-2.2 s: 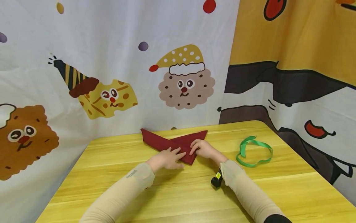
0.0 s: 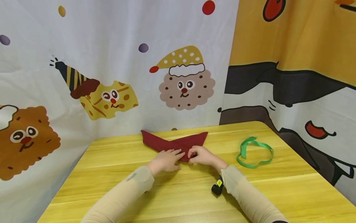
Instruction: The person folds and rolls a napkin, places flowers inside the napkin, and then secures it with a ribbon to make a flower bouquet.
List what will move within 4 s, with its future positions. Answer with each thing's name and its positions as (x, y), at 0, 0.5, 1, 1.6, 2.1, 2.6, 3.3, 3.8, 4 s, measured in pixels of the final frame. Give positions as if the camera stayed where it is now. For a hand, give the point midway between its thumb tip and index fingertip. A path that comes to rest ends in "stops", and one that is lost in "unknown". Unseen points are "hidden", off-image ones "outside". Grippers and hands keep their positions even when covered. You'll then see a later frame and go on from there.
left hand: (184, 161) (182, 159) (182, 157) (184, 150) (185, 151) (190, 160) (193, 161) stops
right hand: (190, 162) (190, 162) (190, 159) (192, 152) (195, 148) (198, 148) (196, 148) (196, 154) (196, 154)

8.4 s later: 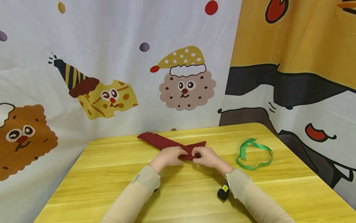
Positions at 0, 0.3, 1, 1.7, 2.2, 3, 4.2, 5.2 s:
left hand: (187, 160) (186, 160) (185, 160) (186, 159) (185, 157) (188, 147) (196, 159) unknown
right hand: (195, 160) (195, 160) (194, 160) (194, 160) (195, 158) (199, 150) (204, 146) (202, 149)

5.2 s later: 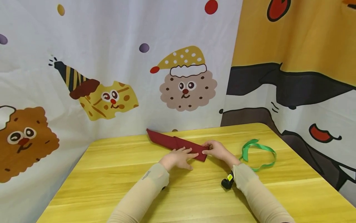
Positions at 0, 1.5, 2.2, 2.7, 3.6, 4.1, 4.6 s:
dark red cloth napkin: (176, 144) (180, 156) (180, 160) (180, 161) (181, 164) stops
right hand: (203, 150) (198, 170) (196, 179) (190, 186) (189, 191) (190, 190) (191, 183)

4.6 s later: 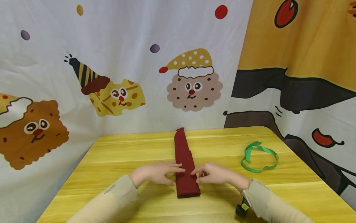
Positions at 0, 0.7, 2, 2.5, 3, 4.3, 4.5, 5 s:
right hand: (195, 180) (210, 152) (227, 134) (227, 133) (228, 134) (229, 136) (231, 138) (238, 142)

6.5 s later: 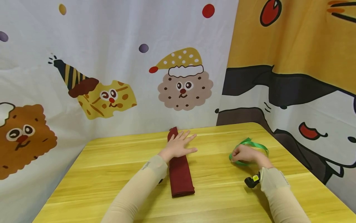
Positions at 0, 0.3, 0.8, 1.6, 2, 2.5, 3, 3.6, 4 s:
green satin ribbon: (250, 150) (244, 149) (238, 151) (226, 154) (223, 153) (210, 144) (198, 135) (184, 130) (179, 133)
right hand: (236, 161) (226, 155) (215, 152) (211, 148) (212, 149) (215, 145) (214, 135) (222, 130) (225, 132)

